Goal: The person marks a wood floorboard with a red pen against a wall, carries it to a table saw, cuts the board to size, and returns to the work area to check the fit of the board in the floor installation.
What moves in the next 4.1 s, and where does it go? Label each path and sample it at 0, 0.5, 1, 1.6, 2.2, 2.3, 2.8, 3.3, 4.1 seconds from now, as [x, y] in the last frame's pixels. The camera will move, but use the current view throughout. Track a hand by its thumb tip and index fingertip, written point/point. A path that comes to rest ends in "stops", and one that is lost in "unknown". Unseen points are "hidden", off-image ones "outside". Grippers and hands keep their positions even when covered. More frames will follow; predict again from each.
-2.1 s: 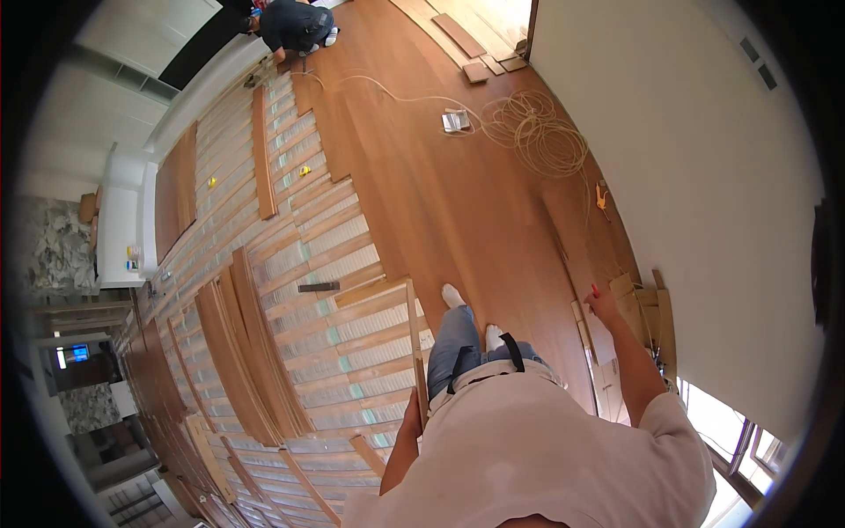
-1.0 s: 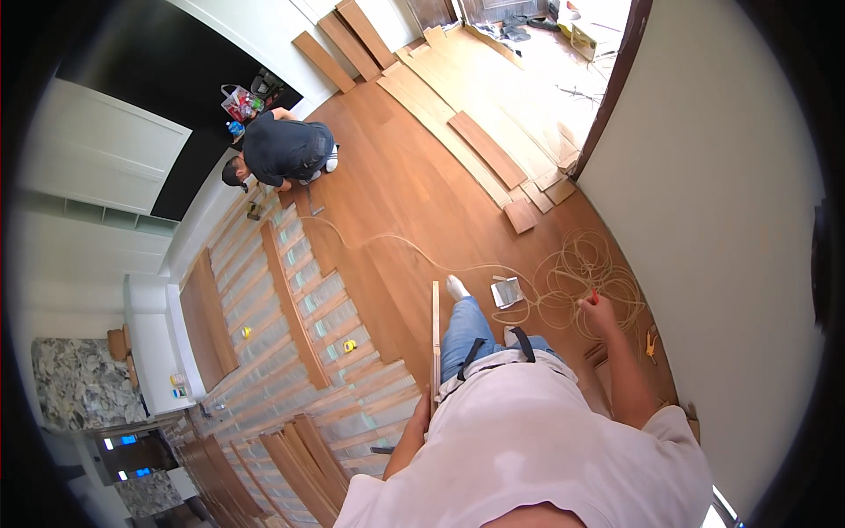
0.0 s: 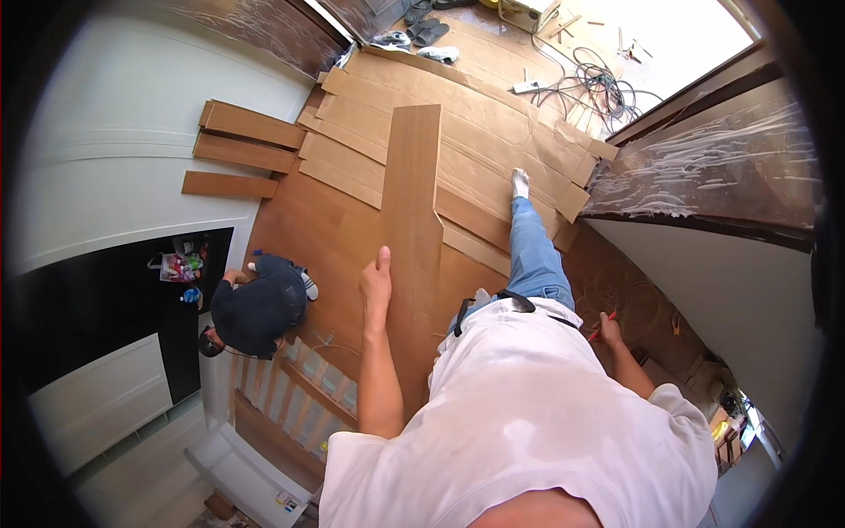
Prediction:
notched wood floorboard: [411, 257] [423, 80] [409, 6] outside outside outside outside stops
red pencil: [603, 325] [593, 119] [594, 157] [563, 54] outside outside outside outside [538, 8]
left hand: [387, 249]/[390, 266] [401, 66]/[387, 96] outside/[380, 17] outside outside outside outside stops
right hand: [601, 311]/[594, 325] [593, 104]/[587, 113] [598, 145]/[594, 150] [561, 49]/[560, 54] outside outside outside outside [533, 8]/[536, 5]

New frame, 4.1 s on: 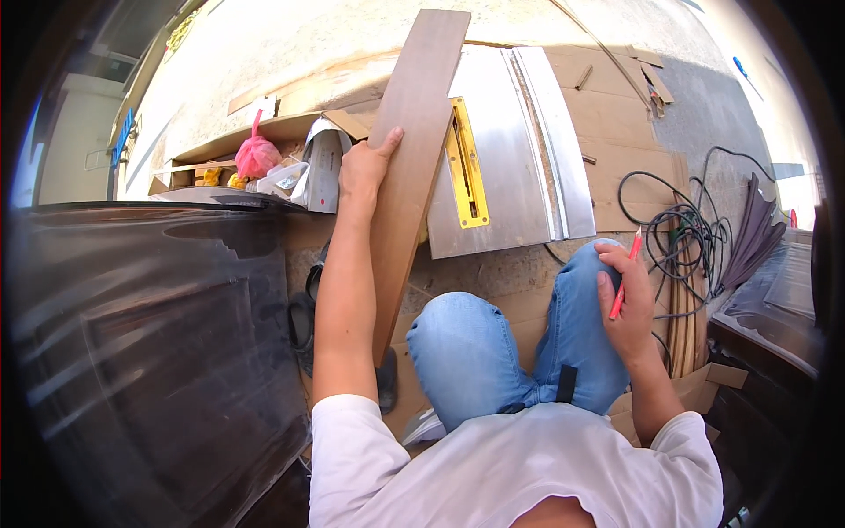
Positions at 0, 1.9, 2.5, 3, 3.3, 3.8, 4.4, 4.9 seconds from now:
notched wood floorboard: [413, 152] [415, 173] [416, 181] [411, 170] [411, 159] [412, 160] [411, 174] [412, 183]
red pencil: [626, 273] hidden hidden [622, 256] stops
left hand: [401, 130]/[376, 152] [405, 157]/[381, 173] [408, 170]/[380, 190] [405, 157]/[377, 179] [403, 144]/[375, 165] [403, 146]/[376, 160] [404, 160]/[377, 174] [406, 169]/[379, 183]

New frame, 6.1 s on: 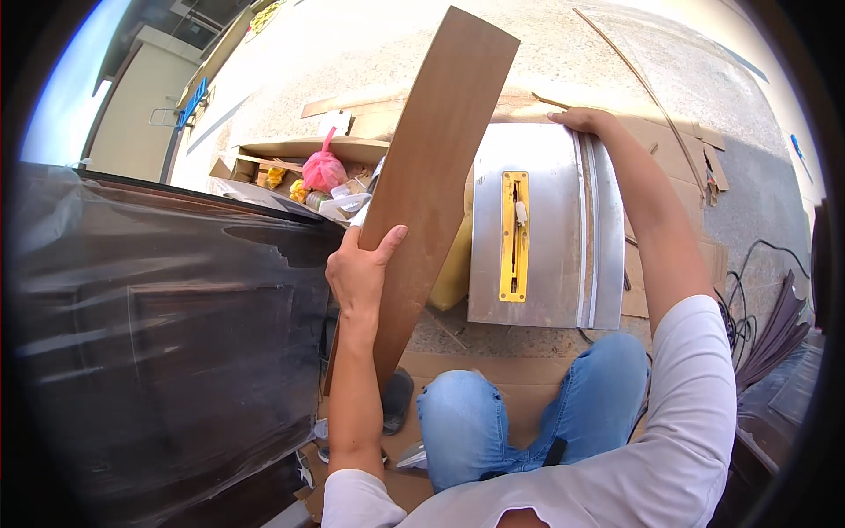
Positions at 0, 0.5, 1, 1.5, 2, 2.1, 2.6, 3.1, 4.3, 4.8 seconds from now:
notched wood floorboard: [417, 211] [319, 79] hidden hidden hidden hidden hidden hidden hidden hidden
red pencil: [648, 420] [649, 458] hidden hidden hidden hidden hidden hidden hidden hidden
left hand: [401, 227]/[371, 236] [260, 135]/[239, 180] unknown
right hand: [546, 116]/[562, 124] [633, 461]/[644, 442] unknown

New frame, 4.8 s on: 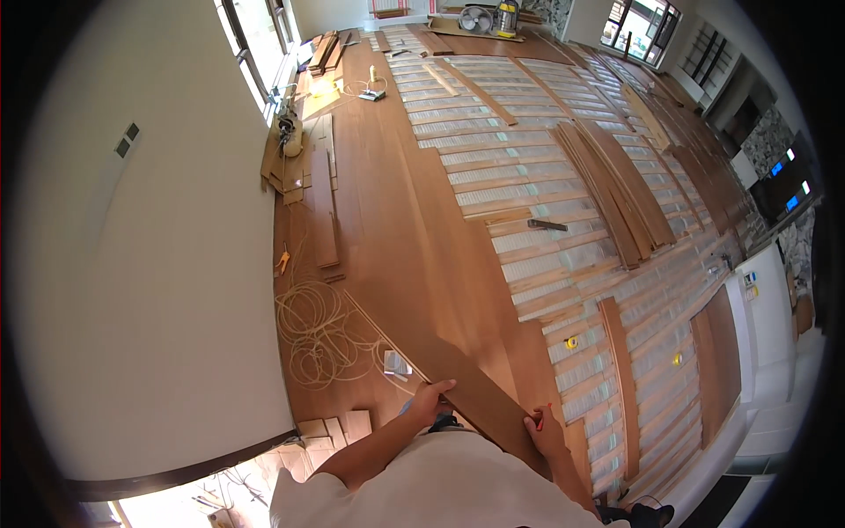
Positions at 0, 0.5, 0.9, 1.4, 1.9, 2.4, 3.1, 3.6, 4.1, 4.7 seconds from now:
notched wood floorboard: [456, 375] [454, 219] [416, 150] [379, 94] [363, 60] [365, 55] [375, 48] [368, 26] [368, 25] [368, 18]
red pencil: [543, 418] [509, 235] [450, 146] [415, 90] [389, 60] hidden hidden hidden hidden hidden
left hand: [453, 380]/[457, 376] [460, 226]/[460, 230] [416, 146]/[416, 154] [373, 85]/[376, 91] [350, 55]/[355, 59] [320, 100]/[318, 103] [305, 45]/[307, 47] [316, 52]/[317, 53] [324, 37]/[323, 42] [323, 25]/[324, 28]
right hand: [528, 418]/[536, 411] [488, 248]/[500, 232] [441, 163]/[447, 158] [407, 90]/[411, 98] [383, 60]/[386, 67] [383, 51]/[385, 57] [380, 45]/[380, 51] [372, 22]/[372, 28] [369, 20]/[370, 25] [370, 15]/[370, 18]

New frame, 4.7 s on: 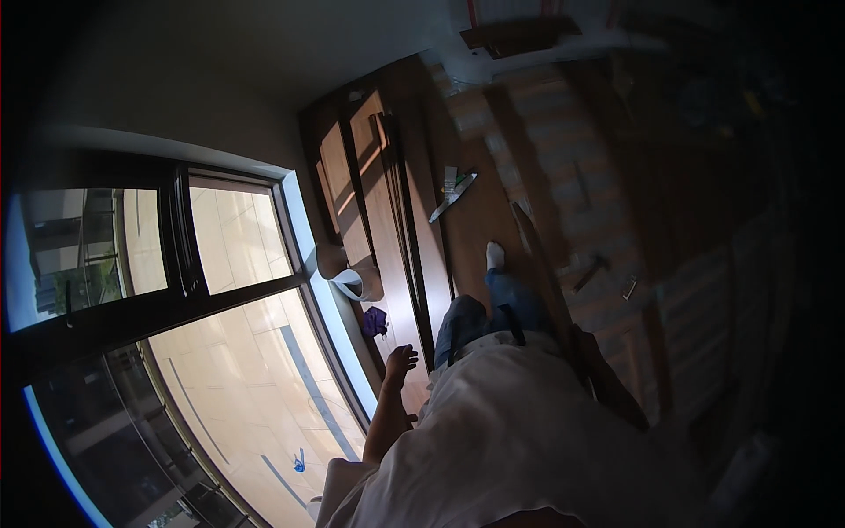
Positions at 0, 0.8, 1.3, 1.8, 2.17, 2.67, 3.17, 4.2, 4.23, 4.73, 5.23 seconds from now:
notched wood floorboard: [554, 297] [491, 147] [442, 86] [443, 91] [442, 101] [445, 100] [448, 101] [452, 106] stops
red pencil: hidden hidden [505, 97] [502, 114] [496, 143] [488, 145] [491, 145] [496, 141] [496, 141] [492, 141] [473, 131]
left hand: [409, 344]/[413, 347] [393, 182]/[399, 186] [424, 105]/[425, 109] [433, 91]/[434, 97] [435, 95]/[435, 99] [439, 94]/[436, 100] [442, 97]/[435, 104] [439, 98]/[432, 102] [438, 98]/[432, 102] [435, 94]/[429, 98] [433, 91]/[427, 95]
right hand: [572, 327]/[570, 338] [531, 158]/[541, 169] [483, 101]/[494, 106] [483, 117]/[492, 119] [481, 149]/[488, 147] [475, 152]/[479, 150] [478, 151]/[483, 150] [482, 145]/[487, 144] [482, 146]/[487, 144] [477, 145]/[482, 143] [459, 140]/[475, 131]

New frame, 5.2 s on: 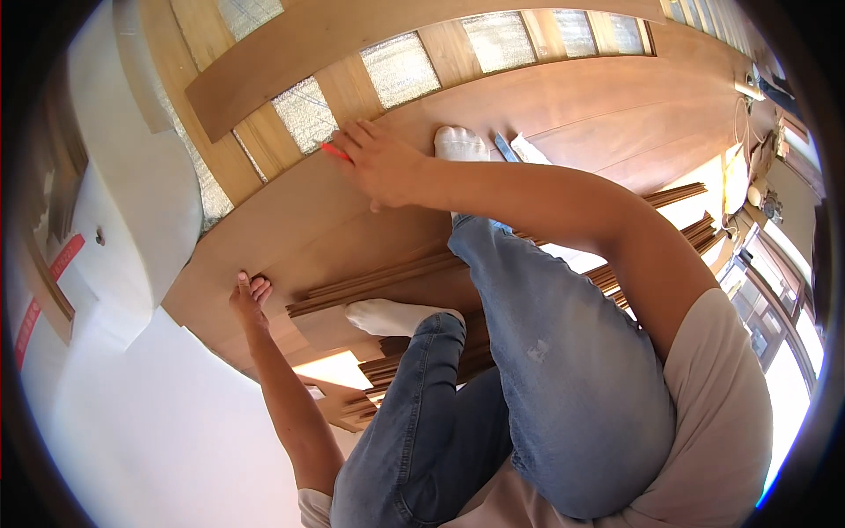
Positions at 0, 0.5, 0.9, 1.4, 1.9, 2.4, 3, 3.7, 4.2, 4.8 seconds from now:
notched wood floorboard: [271, 222] [267, 232] [254, 243] [251, 226] [238, 237] [253, 227] [273, 224] [278, 221] [271, 219] [290, 213]
red pencil: [337, 153] [325, 168] [346, 146] [354, 133] [352, 128] [353, 131] [446, 95] [425, 109] [418, 107] [402, 118]
left hand: [240, 270]/[251, 273] [243, 275]/[254, 277] [248, 262]/[262, 267] [248, 253]/[261, 260] [249, 249]/[260, 257] [253, 251]/[264, 251] [248, 265]/[257, 267] [239, 279]/[247, 277] [235, 279]/[242, 277] [240, 273]/[248, 276]
right hand: [373, 188]/[337, 145] [368, 205]/[324, 160] [380, 202]/[327, 148] [386, 192]/[331, 140] [389, 184]/[330, 135] [390, 187]/[330, 137] [409, 145]/[412, 110] [395, 150]/[404, 133] [389, 149]/[398, 135] [384, 151]/[389, 136]

